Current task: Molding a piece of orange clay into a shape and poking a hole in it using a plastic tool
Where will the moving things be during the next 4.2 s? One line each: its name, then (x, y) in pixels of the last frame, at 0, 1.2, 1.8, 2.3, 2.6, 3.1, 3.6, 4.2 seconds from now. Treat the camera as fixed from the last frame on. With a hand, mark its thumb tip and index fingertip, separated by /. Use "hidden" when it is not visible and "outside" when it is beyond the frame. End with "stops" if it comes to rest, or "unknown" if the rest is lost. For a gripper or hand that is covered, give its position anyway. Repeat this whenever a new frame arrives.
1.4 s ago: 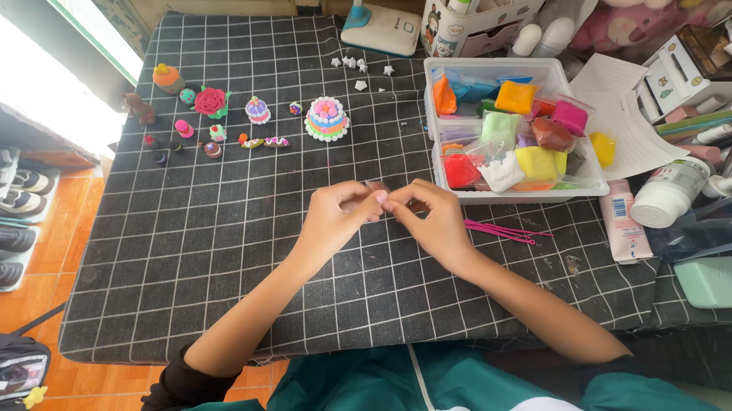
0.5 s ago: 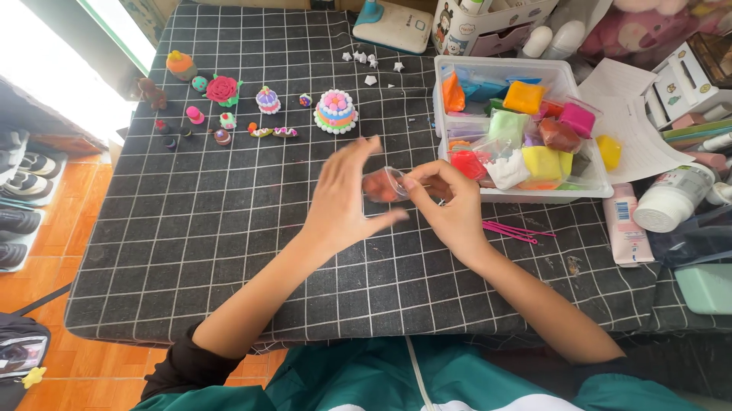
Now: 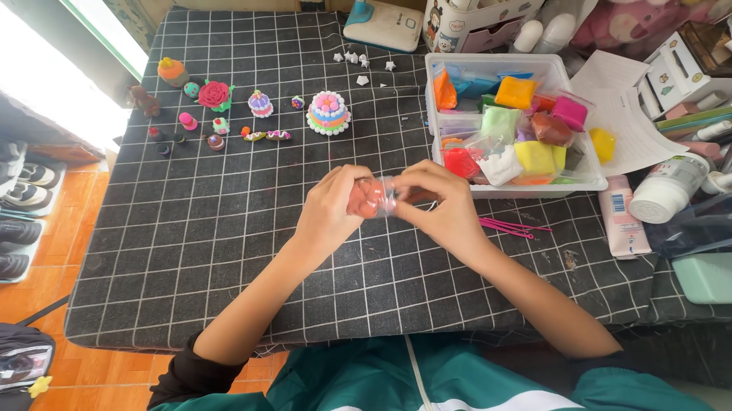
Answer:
clear bag of orange-brown clay: (371, 198) (367, 180) (323, 156) (314, 181) (261, 189) (237, 193) stops
clear bag of white clay: (498, 162) (498, 162) (498, 162) (497, 162) (501, 151) (395, 170) (356, 149) (352, 157)
piece of orange clay: hidden hidden (570, 85) (531, 135) (540, 123) (436, 145) (396, 158) (386, 163)
left hand: (372, 192)/(370, 183) (357, 182)/(357, 178) (355, 184)/(316, 156) (320, 201)/(301, 182) (270, 208)/(253, 187) (378, 158)/(392, 161) (363, 151)/(365, 150) (369, 154)/(364, 165)
right hand: (386, 203)/(388, 184) (371, 181)/(373, 182) (590, 69)/(581, 51) (502, 139)/(505, 135) (509, 127)/(508, 125) (405, 151)/(408, 158) (363, 165)/(374, 160) (362, 174)/(361, 167)

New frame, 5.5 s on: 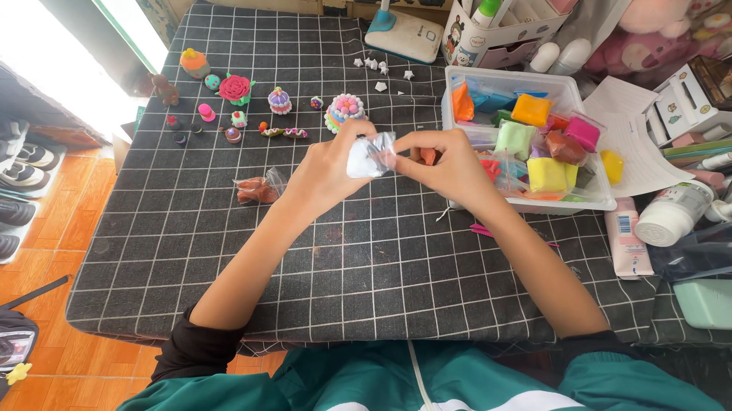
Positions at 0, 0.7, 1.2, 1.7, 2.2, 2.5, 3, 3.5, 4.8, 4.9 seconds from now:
clear bag of white clay: (371, 155) (365, 145) (379, 147) (380, 156) (367, 186) (353, 201) (376, 168) (379, 153) stops
piece of orange clay: (427, 155) (423, 161) (439, 159) (436, 148) (401, 180) (375, 204) (400, 172) (430, 156) (432, 164) (433, 162)
left hand: (378, 168)/(377, 135) (378, 166)/(356, 140) (372, 165)/(373, 146) (372, 168)/(372, 161) (365, 178)/(354, 180) (342, 178)/(348, 186) (378, 189)/(366, 196) (382, 176)/(370, 184) (379, 166)/(388, 157) (378, 166)/(385, 157)
right hand: (394, 163)/(393, 157) (385, 159)/(384, 160) (404, 146)/(402, 157) (396, 161)/(398, 148) (375, 193)/(370, 174) (361, 218)/(357, 200) (386, 170)/(384, 170) (411, 157)/(401, 152) (390, 164)/(393, 147) (388, 163)/(394, 151)

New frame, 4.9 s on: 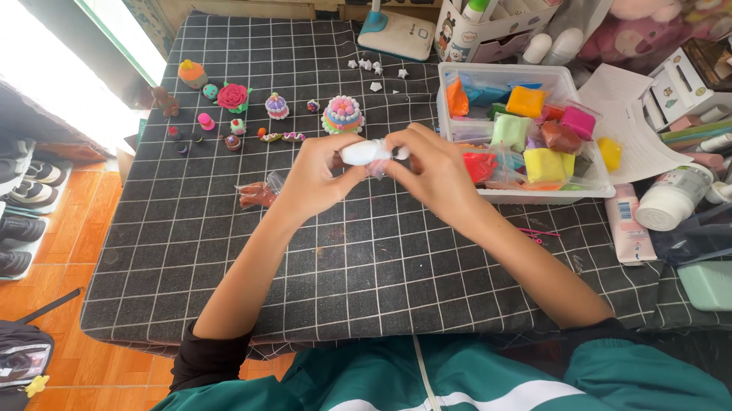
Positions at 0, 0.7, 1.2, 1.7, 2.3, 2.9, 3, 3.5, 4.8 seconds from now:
clear bag of white clay: (366, 154) (355, 155) (364, 145) (302, 103) (206, 237) (211, 232) stops
piece of orange clay: (425, 159) (433, 146) (433, 140) (434, 133) hidden hidden hidden hidden (403, 188)
small piece of white clay: (401, 152) (424, 132) (417, 144) (428, 119) (419, 149) (412, 172) (410, 180) (407, 165) (409, 179)
left hand: (371, 166)/(378, 157) (361, 174)/(369, 166) (368, 166)/(372, 166) (310, 132)/(307, 107) (189, 247)/(157, 193) (408, 179)/(411, 161) (408, 183)/(409, 177) (394, 166)/(397, 162) (415, 198)/(411, 191)
right hand: (381, 162)/(385, 150) (428, 111)/(422, 119) (393, 145)/(391, 156) (436, 130)/(396, 103) (407, 126)/(404, 134) (406, 186)/(407, 162) (408, 188)/(406, 172) (419, 174)/(413, 151) (407, 183)/(398, 168)

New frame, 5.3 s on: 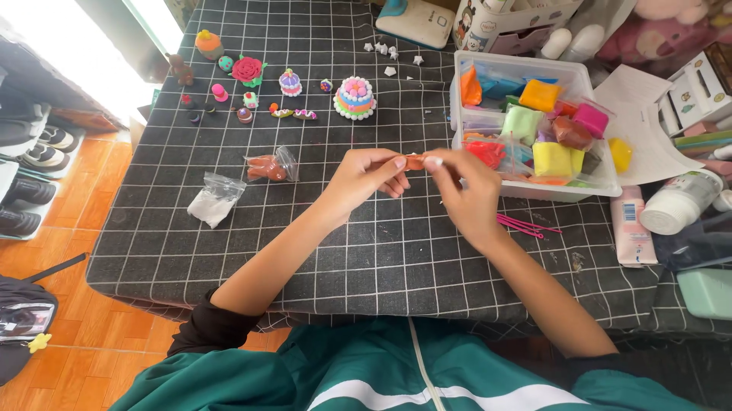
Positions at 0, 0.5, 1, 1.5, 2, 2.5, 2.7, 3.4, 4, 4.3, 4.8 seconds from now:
small piece of white clay: (415, 159) (415, 157) (414, 164) (406, 145) (410, 160) (420, 145) hidden hidden hidden hidden hidden
left hand: (407, 160)/(414, 166) (417, 166)/(428, 155) (409, 166)/(415, 177) (417, 158)/(422, 145) (405, 166)/(410, 179) (401, 157)/(418, 140) (418, 169)/(426, 141) (403, 156)/(409, 157) (413, 157)/(421, 154) (414, 165)/(417, 161) (408, 161)/(412, 162)
right hand: (428, 157)/(424, 155) (419, 169)/(435, 145) (426, 159)/(427, 162) (412, 171)/(413, 152) (416, 169)/(417, 161) (447, 156)/(456, 129) (416, 174)/(420, 144) (432, 155)/(427, 155) (414, 174)/(423, 137) (411, 174)/(409, 151) (435, 153)/(423, 140)

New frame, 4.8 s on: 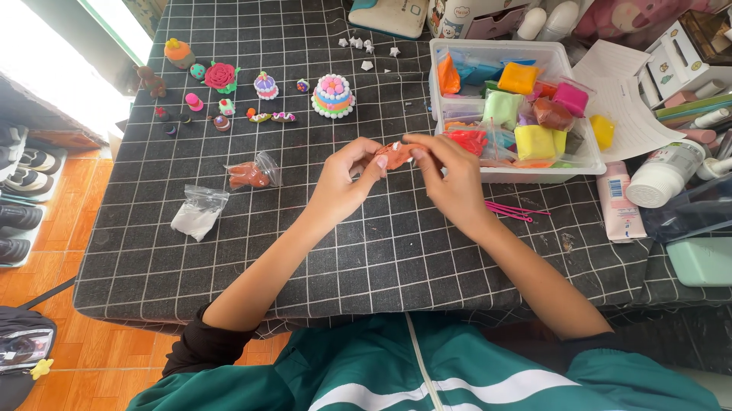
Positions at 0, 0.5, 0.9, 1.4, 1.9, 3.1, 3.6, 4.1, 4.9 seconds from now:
left hand: (388, 158)/(393, 159) (384, 162)/(397, 156) (397, 167)/(400, 147) (392, 167)/(391, 140) (383, 161)/(381, 152) (385, 157)/(385, 148) (400, 172)/(392, 146) (386, 163)/(392, 169) (394, 163)/(400, 156)
right hand: (414, 147)/(401, 136) (389, 177)/(379, 149) (394, 171)/(389, 150) (399, 164)/(391, 156) (409, 154)/(413, 142) (435, 139)/(438, 129) (392, 173)/(397, 134) (398, 170)/(393, 171) (402, 165)/(403, 128)

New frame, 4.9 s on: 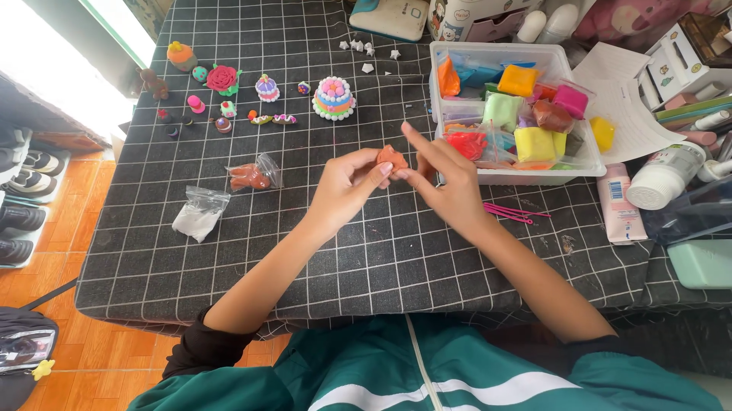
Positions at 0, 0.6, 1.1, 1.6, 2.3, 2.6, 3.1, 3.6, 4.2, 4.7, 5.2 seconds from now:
piece of orange clay: (391, 160) (398, 169) (395, 169) (393, 157) (396, 170) (394, 174) (400, 188) (385, 178) (388, 166) (409, 173) (393, 169)
left hand: (394, 165)/(401, 158) (396, 163)/(406, 155) (388, 173)/(373, 114) (401, 172)/(394, 137) (390, 196)/(412, 170) (402, 175)/(414, 169) (403, 184)/(415, 181) (372, 180)/(403, 174) (385, 170)/(390, 140) (408, 184)/(417, 154) (392, 169)/(403, 168)
right hand: (403, 167)/(404, 130) (407, 172)/(396, 167) (397, 176)/(392, 156) (403, 193)/(410, 132) (394, 180)/(393, 145) (399, 178)/(390, 152) (421, 191)/(394, 159) (396, 183)/(392, 146) (399, 176)/(390, 150) (413, 161)/(407, 156) (396, 182)/(391, 159)

